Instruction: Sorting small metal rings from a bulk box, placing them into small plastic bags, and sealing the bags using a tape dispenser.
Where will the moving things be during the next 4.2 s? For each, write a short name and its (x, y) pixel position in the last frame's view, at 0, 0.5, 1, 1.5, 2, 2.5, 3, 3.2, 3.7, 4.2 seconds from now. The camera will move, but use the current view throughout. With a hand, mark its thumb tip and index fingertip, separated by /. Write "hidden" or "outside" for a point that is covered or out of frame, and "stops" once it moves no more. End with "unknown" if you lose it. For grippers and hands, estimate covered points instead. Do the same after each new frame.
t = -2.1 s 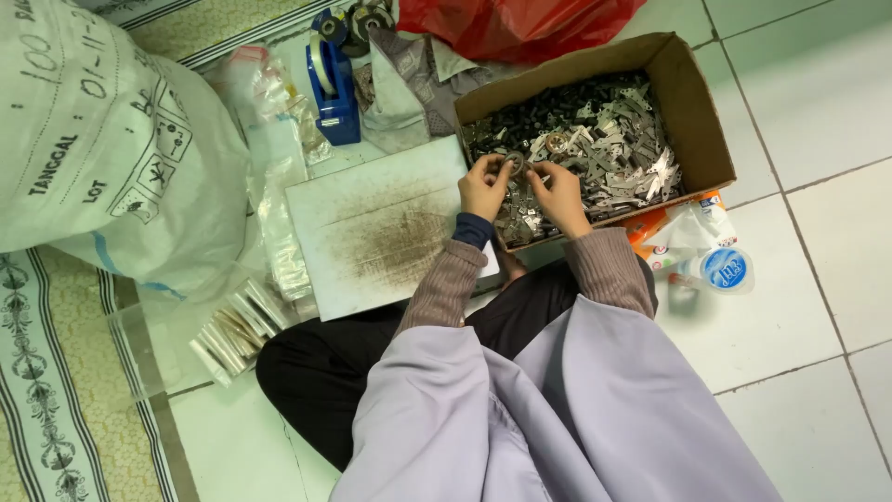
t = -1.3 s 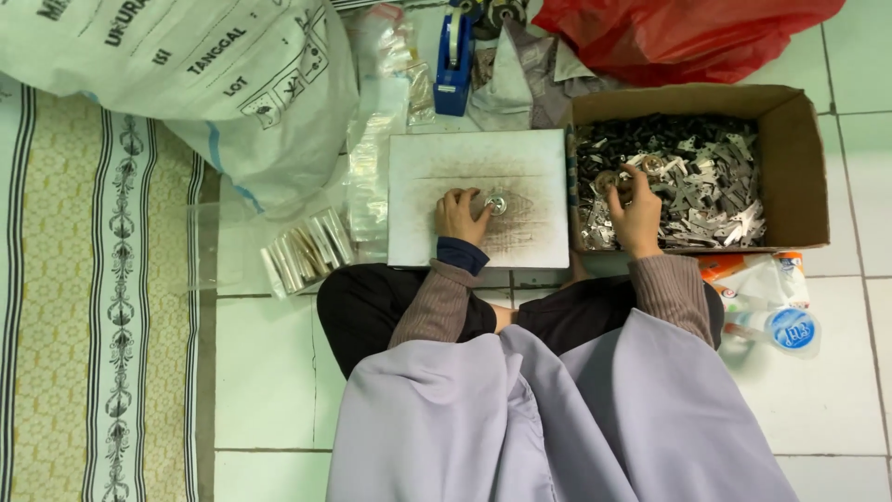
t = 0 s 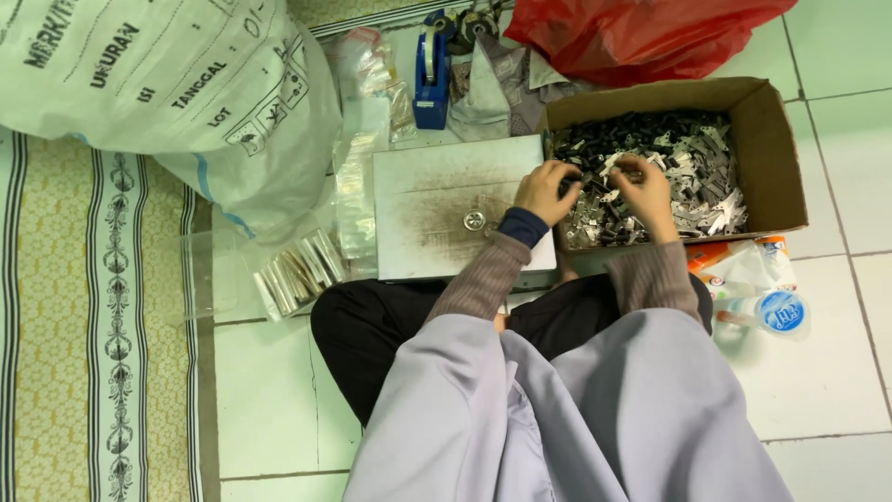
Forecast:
round metal ring: hidden hidden (656, 172) (656, 172) (611, 162) (634, 181) (600, 172) (621, 181) (619, 179) (600, 178)
left hand: (576, 185)/(576, 172) (602, 197)/(606, 180) (601, 189)/(604, 178) (631, 187)/(627, 179) (601, 165)/(599, 163) (613, 178)/(619, 169) (593, 170)/(602, 164) (612, 182)/(611, 183) (607, 183)/(607, 176) (616, 174)/(608, 174)
right hand: (610, 171)/(617, 163) (626, 176)/(638, 148) (646, 184)/(651, 177) (641, 180)/(644, 178) (689, 154)/(681, 155) (640, 183)/(641, 172) (651, 173)/(652, 169) (634, 185)/(632, 183) (629, 189)/(627, 185) (715, 185)/(724, 181)

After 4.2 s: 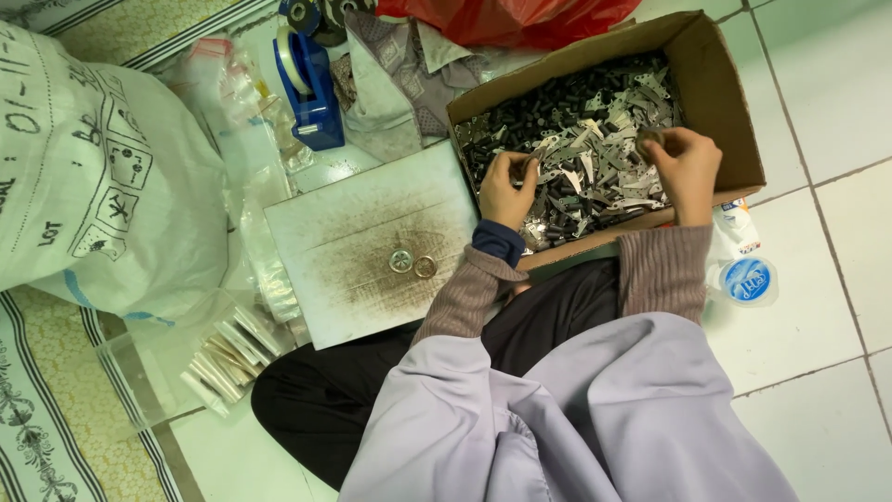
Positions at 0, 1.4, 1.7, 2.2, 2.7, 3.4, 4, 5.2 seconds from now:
round metal ring: hidden hidden hidden hidden hidden (523, 161) (454, 220) (406, 251)
left hand: (535, 161)/(527, 162) (543, 161)/(547, 148) (550, 163)/(553, 151) (552, 181)/(563, 163) (536, 139)/(536, 132) (523, 159)/(524, 151) (450, 212)/(448, 203) (427, 241)/(403, 213)
right hand: (646, 145)/(654, 138) (650, 136)/(657, 128) (604, 151)/(608, 142) (600, 150)/(610, 130) (644, 116)/(660, 110) (545, 191)/(546, 186) (515, 183)/(518, 159) (446, 228)/(424, 212)

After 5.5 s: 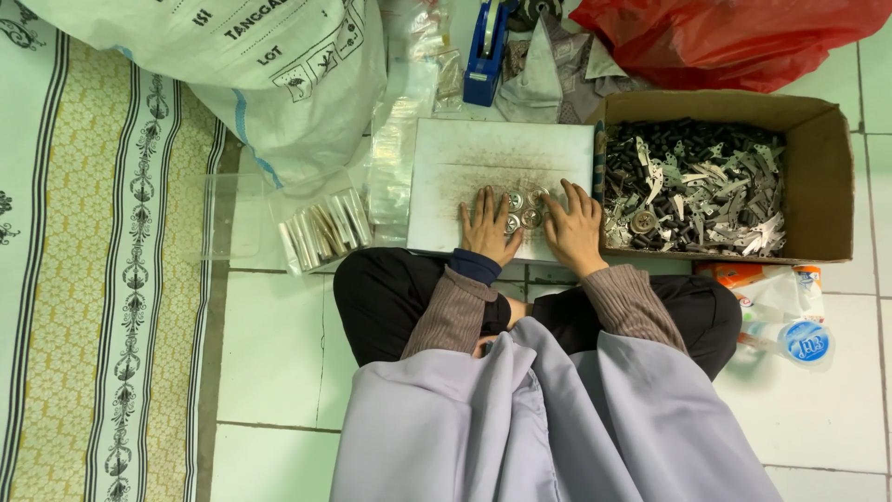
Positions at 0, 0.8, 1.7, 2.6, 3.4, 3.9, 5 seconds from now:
round metal ring: (514, 201) (514, 201) (514, 201) (514, 201) (523, 210) (540, 224) (540, 224)
round metal ring: (531, 218) (531, 218) (531, 218) (531, 218) (541, 219) (554, 232) (554, 232)
round metal ring: (510, 223) (510, 223) (510, 223) hidden hidden (514, 226) (526, 236)
round metal ring: hidden hidden (632, 193) (538, 237) (536, 237) (544, 244) (544, 244)
round metal ring: hidden hidden (665, 199) (580, 222) hidden hidden hidden
left hand: (522, 227)/(508, 193) (621, 212)/(624, 210) (629, 197)/(629, 180) (528, 235)/(528, 207) (525, 235)/(531, 207) (524, 233)/(523, 205) (594, 199)/(604, 177)
right hand: (549, 213)/(543, 193) (634, 223)/(652, 205) (643, 200)/(647, 218) (563, 227)/(568, 215) (550, 230)/(549, 201) (535, 242)/(554, 206) (696, 186)/(696, 173)

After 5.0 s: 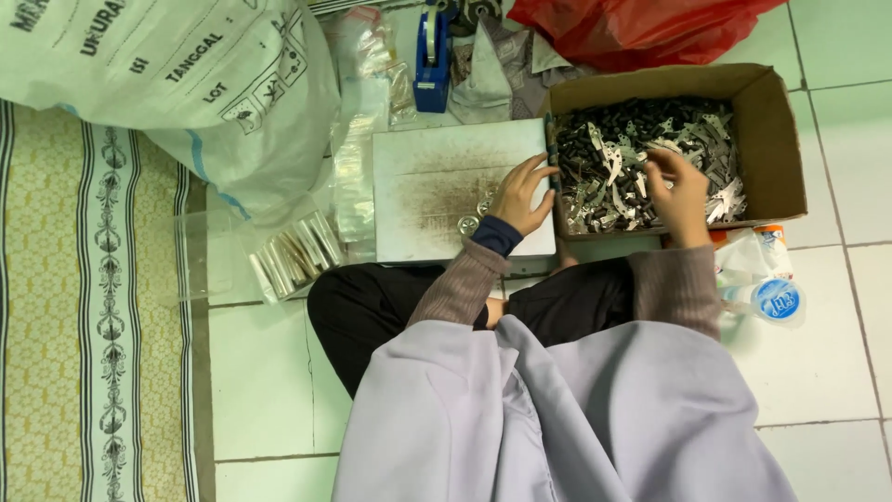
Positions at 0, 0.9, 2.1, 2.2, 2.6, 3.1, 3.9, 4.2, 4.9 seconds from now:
left hand: (553, 188)/(558, 166) (610, 208)/(614, 168) (598, 218)/(600, 177) (598, 217)/(599, 177) (600, 218)/(600, 177) (592, 214)/(595, 180) (604, 218)/(601, 187) (598, 190)/(595, 170) (607, 192)/(586, 173)
right hand: (647, 162)/(646, 150) (630, 226)/(655, 196) (631, 218)/(656, 167) (635, 213)/(658, 169) (688, 192)/(707, 176) (728, 199)/(733, 194) (689, 248)/(697, 244) (712, 214)/(722, 211) (706, 253)/(707, 254)

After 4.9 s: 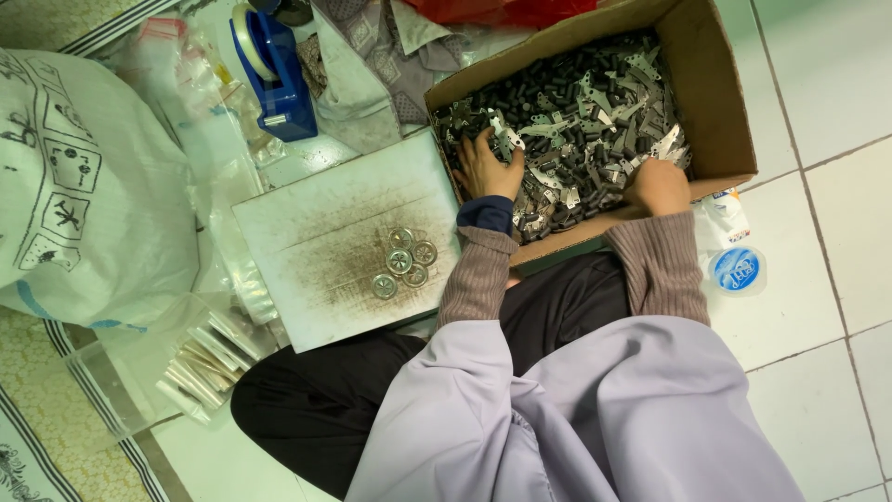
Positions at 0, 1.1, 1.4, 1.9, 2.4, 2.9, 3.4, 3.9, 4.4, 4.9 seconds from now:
round metal ring: hidden hidden hidden hidden hidden hidden hidden (604, 128) (584, 137) (569, 132)
left hand: (519, 149)/(492, 130) (522, 154)/(494, 131) (526, 153)/(498, 131) (535, 167)/(521, 138) (546, 167)/(534, 140) (538, 162)/(507, 127) (542, 163)/(509, 125) (539, 155)/(508, 120) (570, 137)/(568, 129) (561, 126)/(555, 124)
right hand: (637, 186)/(639, 185) (630, 153)/(639, 148) (596, 158)/(600, 150) (631, 138)/(632, 131) (649, 96)/(652, 85) (633, 127)/(629, 118) (621, 128)/(616, 107) (596, 134)/(597, 129) (588, 127)/(592, 125) (625, 95)/(628, 91)

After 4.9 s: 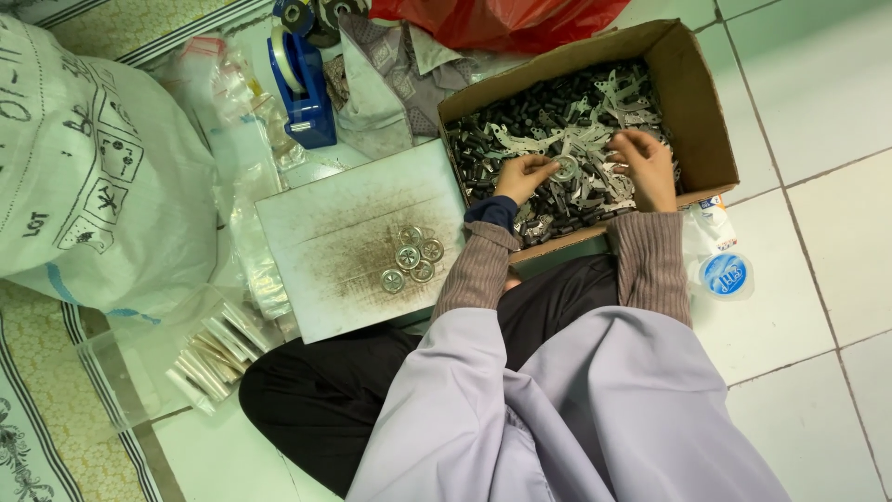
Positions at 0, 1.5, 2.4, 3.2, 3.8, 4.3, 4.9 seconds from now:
round metal ring: (564, 169) (383, 257) hidden (370, 252) hidden hidden hidden
round metal ring: hidden (517, 207) (416, 250) (411, 249) stops
left hand: (557, 163)/(552, 161) (371, 250)/(374, 249) (391, 242)/(385, 227) (432, 208)/(420, 189) (507, 156)/(502, 147) (533, 199)/(533, 183) (532, 200)/(516, 160)
right hand: (614, 136)/(617, 133) (522, 204)/(524, 204) (425, 252)/(421, 238) (505, 185)/(509, 164) (528, 176)/(511, 126) (559, 119)/(569, 90) (547, 174)/(581, 114)

